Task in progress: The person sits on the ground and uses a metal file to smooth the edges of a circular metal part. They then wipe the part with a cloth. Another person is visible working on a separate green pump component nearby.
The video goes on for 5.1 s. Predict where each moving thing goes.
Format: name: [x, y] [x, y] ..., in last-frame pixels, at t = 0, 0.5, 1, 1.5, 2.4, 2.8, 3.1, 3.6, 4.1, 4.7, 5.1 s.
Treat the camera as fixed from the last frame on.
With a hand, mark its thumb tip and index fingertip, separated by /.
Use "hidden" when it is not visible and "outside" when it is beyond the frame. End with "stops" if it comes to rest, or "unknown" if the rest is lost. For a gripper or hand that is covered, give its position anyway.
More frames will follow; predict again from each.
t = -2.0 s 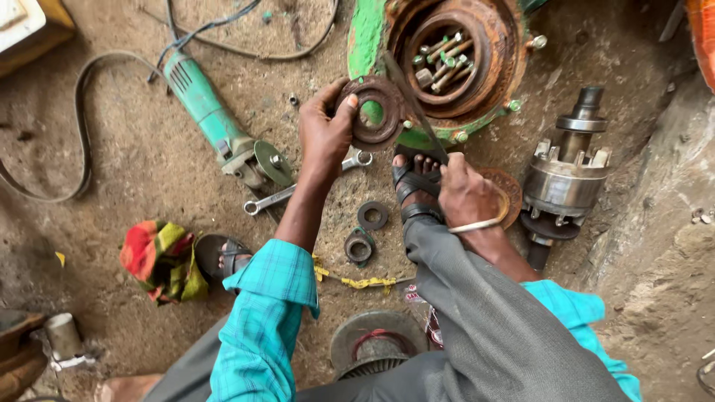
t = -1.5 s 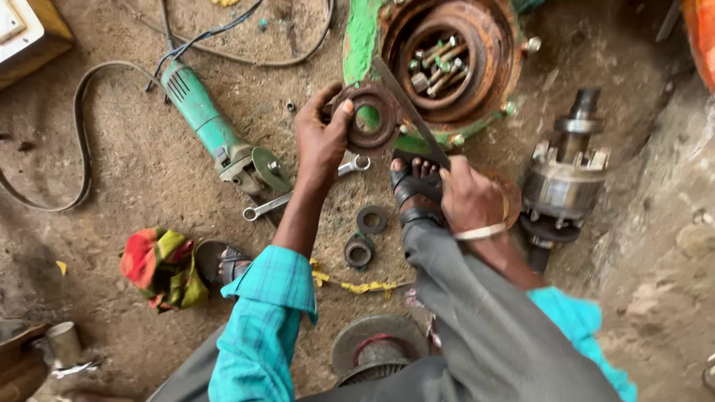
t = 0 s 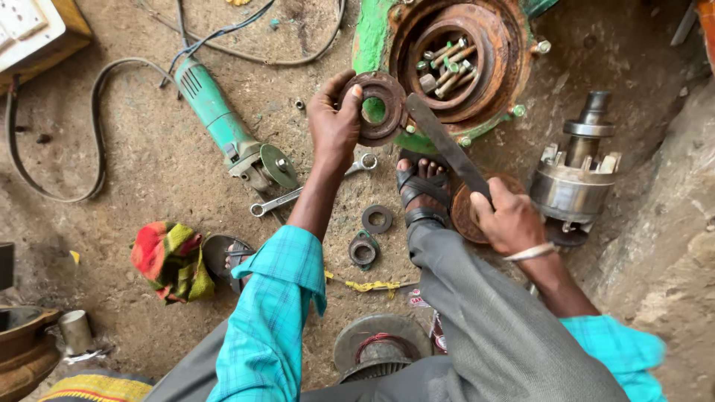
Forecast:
rusty circular metal ring plate: [373, 108] [374, 103] [374, 99] [372, 94] [370, 88] [368, 85] [371, 84] [373, 84] [374, 84] [370, 86] [379, 105]
flat metal file blade: [449, 148] [453, 153] [453, 150] [463, 153] [476, 143] [442, 149] [469, 153] [468, 141] [448, 149] [450, 151] [458, 143]
left hand: [358, 86]/[352, 69] [360, 80]/[352, 63] [364, 74]/[355, 56] [366, 66]/[362, 47] [367, 60]/[355, 39] [362, 56]/[353, 40] [363, 55]/[354, 40] [365, 57]/[357, 42] [361, 55]/[353, 33] [348, 65]/[345, 45] [360, 110]/[345, 86]
right hand: [479, 191]/[496, 192] [491, 188]/[502, 194] [489, 187]/[501, 193] [475, 192]/[490, 198] [481, 187]/[498, 194] [477, 188]/[492, 193] [477, 186]/[493, 189] [475, 187]/[489, 191] [477, 190]/[492, 195] [477, 194]/[491, 190] [483, 205]/[492, 163]

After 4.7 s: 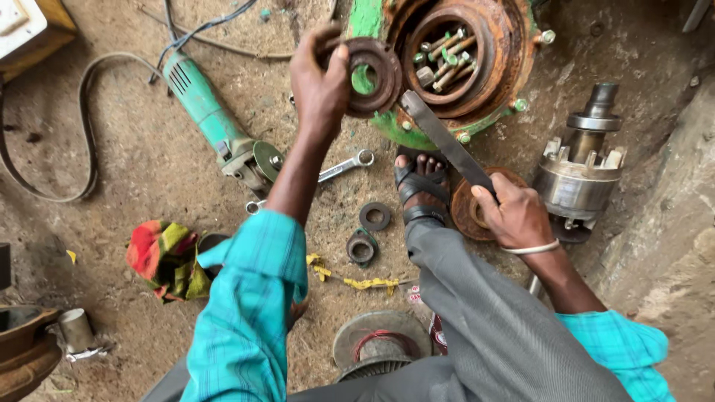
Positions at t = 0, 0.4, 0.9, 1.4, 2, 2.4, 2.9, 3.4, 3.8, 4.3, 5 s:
rusty circular metal ring plate: [366, 77] [376, 97] [376, 96] [379, 94] [372, 95] [376, 94] [377, 97] [378, 96] [376, 88] stops
flat metal file blade: [449, 144] [457, 135] [457, 155] [452, 151] [447, 132] [446, 128] [445, 123] [447, 140] [454, 138] [448, 143] [443, 131]
left hand: [343, 55]/[339, 34] [355, 102]/[341, 77] [389, 133]/[328, 67] [393, 138]/[337, 60] [387, 140]/[334, 64] [390, 137]/[336, 63] [392, 137]/[338, 62] [395, 137]/[340, 64] [374, 137]/[356, 44] [368, 140]/[364, 49] [367, 137]/[360, 46]
right hand: [477, 188]/[491, 184] [482, 200]/[492, 156] [482, 206]/[487, 176] [475, 199]/[485, 167] [464, 183]/[470, 147] [468, 190]/[475, 154] [469, 189]/[478, 152] [461, 193]/[472, 155] [478, 194]/[485, 160] [468, 201]/[481, 169] [459, 184]/[472, 147]

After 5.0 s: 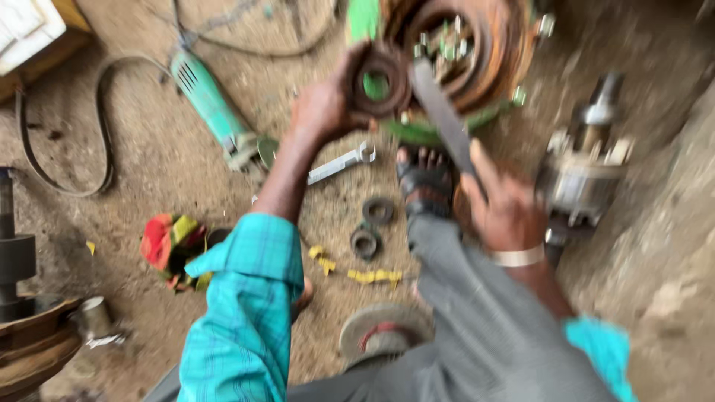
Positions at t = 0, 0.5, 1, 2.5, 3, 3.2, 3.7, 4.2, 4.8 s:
rusty circular metal ring plate: [379, 80] [377, 82] [380, 82] [375, 90] [373, 90] stops
flat metal file blade: [446, 121] [438, 98] [447, 126] [439, 137] [437, 135] [441, 146] [439, 147] [443, 132] [452, 137]
left hand: [371, 129]/[363, 37] [374, 128]/[366, 35] [375, 132]/[357, 40] [383, 130]/[339, 56] [384, 127]/[338, 55] [389, 126]/[337, 55] [388, 125]/[337, 54] [372, 134]/[347, 43] [344, 96]/[351, 86]
right hand: [462, 174]/[474, 136] [464, 166]/[473, 130] [468, 182]/[479, 144] [458, 194]/[466, 160] [459, 191]/[465, 160] [461, 197]/[468, 166] [463, 194]/[466, 164] [461, 184]/[469, 147] [472, 186]/[479, 147]

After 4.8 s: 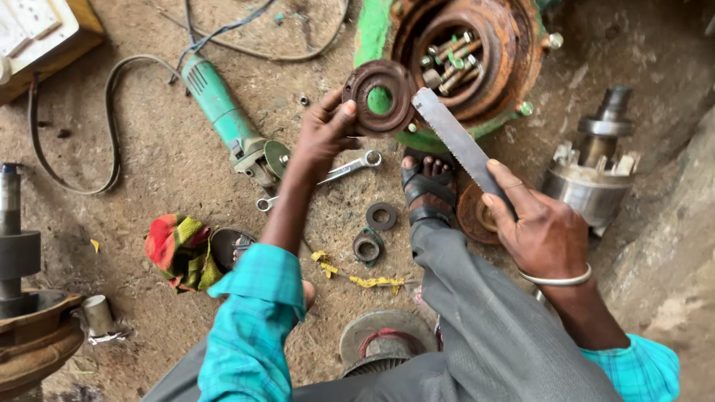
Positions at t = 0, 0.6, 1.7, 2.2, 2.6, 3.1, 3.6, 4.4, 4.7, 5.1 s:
rusty circular metal ring plate: [380, 98] [376, 105] [369, 85] [359, 83] [362, 93] [365, 94] [362, 94] [355, 94] stops
flat metal file blade: [461, 145] [449, 132] [449, 108] [425, 97] [420, 105] [425, 116] [414, 109] [419, 113] [435, 112] [465, 114]
left hand: [354, 100]/[361, 90] [347, 86]/[351, 73] [350, 58]/[348, 47] [344, 88]/[330, 61] [344, 85]/[339, 57] [343, 88]/[336, 61] [342, 85]/[334, 57] [333, 83]/[326, 57] [328, 84]/[325, 62] [329, 92]/[325, 72]
right hand: [481, 194]/[488, 156] [476, 179]/[480, 138] [486, 168]/[486, 126] [453, 163]/[457, 120] [453, 173]/[456, 129] [459, 177]/[466, 157] [444, 165]/[458, 161] [450, 170]/[462, 165] [451, 180]/[464, 179] [461, 183]/[477, 181]

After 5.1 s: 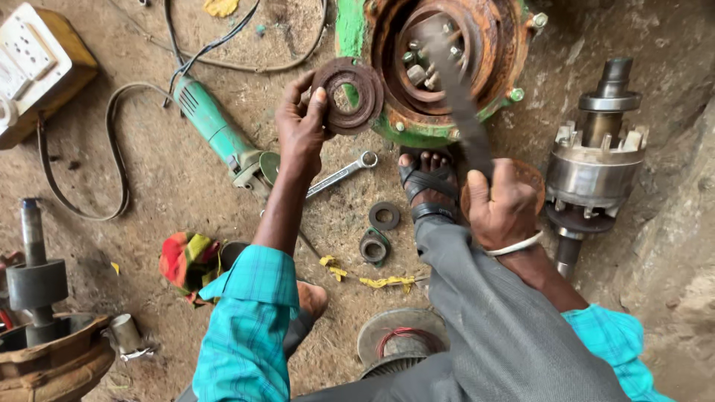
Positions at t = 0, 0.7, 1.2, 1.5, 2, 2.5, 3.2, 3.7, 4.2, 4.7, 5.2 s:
rusty circular metal ring plate: [346, 96] [347, 90] [345, 90] [344, 86] [341, 86] [342, 81] [342, 79] [346, 79] [343, 80] stops
flat metal file blade: [459, 100] [465, 94] [463, 87] [431, 123] [431, 117] [437, 104] [438, 104] [442, 102] [451, 102] [478, 89] [456, 102]
left hand: [320, 94]/[314, 74] [321, 80]/[317, 58] [317, 79]/[316, 58] [317, 70]/[319, 50] [316, 64]/[321, 46] [321, 58]/[325, 34] [328, 50]/[338, 27] [333, 43]/[341, 24] [330, 48]/[337, 28] [312, 57]/[309, 38] [321, 50]/[321, 31]
right hand: [462, 172]/[478, 168] [475, 167]/[499, 167] [479, 162]/[502, 167] [476, 164]/[498, 166] [480, 158]/[498, 169] [474, 161]/[495, 165] [483, 161]/[508, 173] [481, 160]/[503, 172] [482, 163]/[504, 181] [473, 160]/[496, 170] [460, 170]/[484, 175]

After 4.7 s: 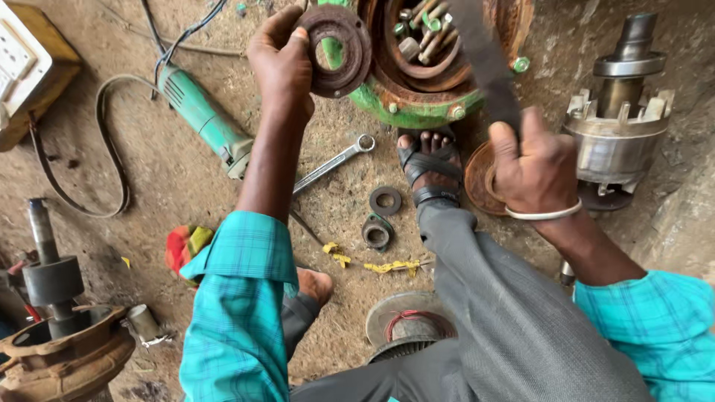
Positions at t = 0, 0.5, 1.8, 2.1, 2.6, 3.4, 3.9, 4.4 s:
rusty circular metal ring plate: [332, 51] [335, 47] [334, 44] [334, 42] [333, 43] [335, 46] [329, 55] [357, 75]
flat metal file blade: [484, 54] [460, 70] [442, 70] [426, 95] [429, 95] [442, 89] [428, 107] [427, 97]
left hand: [302, 30]/[297, 9] [310, 21]/outside [310, 10]/outside [309, 5]/[306, 2] [307, 13]/outside [309, 14]/[312, 10] [303, 27]/[301, 10] [327, 85]/[320, 70]
right hand: [479, 133]/[505, 143] [466, 145]/[492, 149] [467, 148]/[486, 149] [467, 150]/[486, 147] [471, 150]/[488, 148] [474, 151]/[490, 153] [470, 155]/[490, 150] [463, 172]/[473, 118]

